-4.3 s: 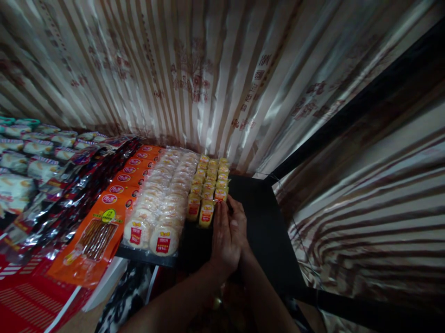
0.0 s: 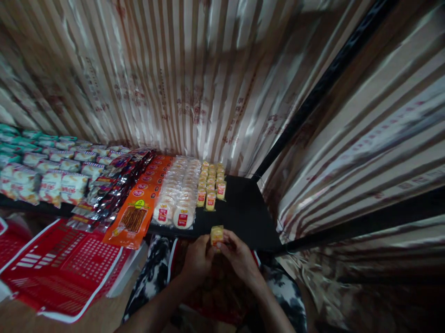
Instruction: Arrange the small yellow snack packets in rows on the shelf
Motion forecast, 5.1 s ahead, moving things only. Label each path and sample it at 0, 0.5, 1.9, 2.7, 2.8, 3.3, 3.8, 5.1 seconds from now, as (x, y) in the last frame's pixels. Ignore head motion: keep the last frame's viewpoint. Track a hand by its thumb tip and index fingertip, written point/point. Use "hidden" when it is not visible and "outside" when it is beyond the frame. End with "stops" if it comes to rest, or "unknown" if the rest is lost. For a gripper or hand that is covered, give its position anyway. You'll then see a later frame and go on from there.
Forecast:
small yellow snack packet: (217, 235) (229, 208) (221, 195) stops
left hand: (213, 246)/(215, 242) (225, 229)/(224, 216) (225, 217)/(223, 202) (224, 218)/(224, 204) (224, 222)/(227, 209) (212, 271)/(218, 260) (211, 268)/(214, 259) (218, 245)/(226, 227)
right hand: (219, 243)/(218, 232) (230, 209)/(230, 205) (227, 194)/(225, 190) (227, 198)/(228, 192) (231, 202)/(232, 196) (225, 252)/(221, 247) (220, 268)/(213, 259) (225, 224)/(225, 218)

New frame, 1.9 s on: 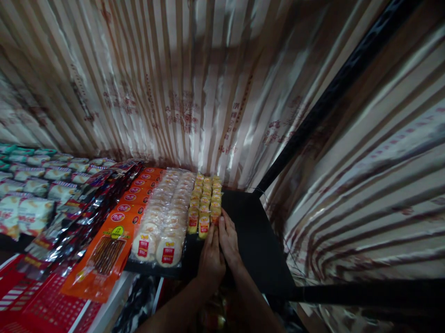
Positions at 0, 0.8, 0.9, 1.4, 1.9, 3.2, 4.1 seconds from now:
small yellow snack packet: hidden hidden hidden hidden hidden (215, 259) (216, 228)
left hand: (220, 249)/(218, 228) (219, 250)/(220, 231) (219, 257)/(223, 238) (204, 326)/(212, 307) (204, 318)/(208, 302) (209, 300)/(219, 272) (212, 264)/(218, 240)
right hand: (222, 218)/(220, 210) (223, 224)/(224, 214) (227, 230)/(228, 219) (220, 300)/(216, 290) (215, 315)/(208, 300) (218, 266)/(219, 253) (220, 233)/(221, 224)

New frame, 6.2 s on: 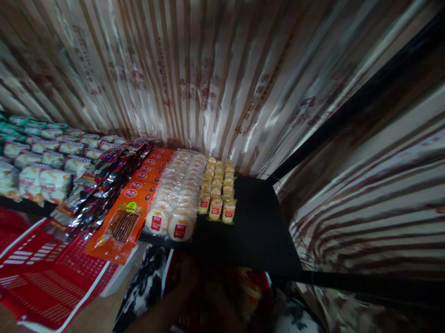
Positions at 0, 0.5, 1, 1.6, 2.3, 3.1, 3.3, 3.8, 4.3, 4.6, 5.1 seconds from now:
small yellow snack packet: hidden hidden hidden (206, 254) (204, 217) (203, 213) stops

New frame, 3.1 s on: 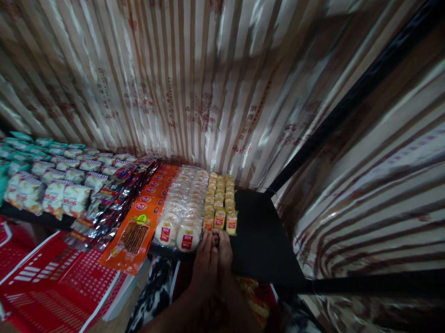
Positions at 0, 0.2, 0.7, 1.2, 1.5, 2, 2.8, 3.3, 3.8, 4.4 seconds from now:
small yellow snack packet: hidden hidden hidden hidden hidden hidden hidden hidden (212, 306) (219, 257)
left hand: (214, 249)/(212, 234) (214, 249)/(212, 234) (215, 249)/(214, 235) (211, 273)/(215, 259) (196, 302)/(203, 292) (194, 293)/(197, 277) (195, 289)/(202, 276) (203, 300)/(215, 291) (205, 297)/(219, 296) (211, 281)/(214, 252)
right hand: (214, 237)/(211, 233) (215, 238)/(210, 233) (216, 241)/(209, 232) (218, 263)/(210, 254) (212, 300)/(204, 291) (203, 298)/(196, 291) unknown

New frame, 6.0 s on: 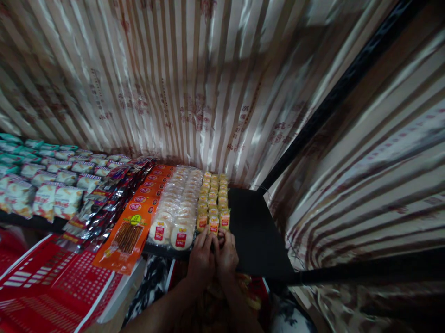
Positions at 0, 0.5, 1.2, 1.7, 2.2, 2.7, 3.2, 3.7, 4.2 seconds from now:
left hand: (208, 251)/(214, 233) (208, 246)/(212, 230) (210, 250)/(214, 236) (211, 251)/(214, 235) (227, 253)/(230, 241) (224, 246)/(229, 230) stops
right hand: (217, 234)/(218, 233) (219, 235)/(217, 227) (224, 234)/(225, 224) (226, 233)/(224, 222) (244, 225)/(238, 216) (238, 209)/(228, 202) (238, 196)/(228, 190) (236, 189)/(226, 184) (234, 181)/(224, 177)

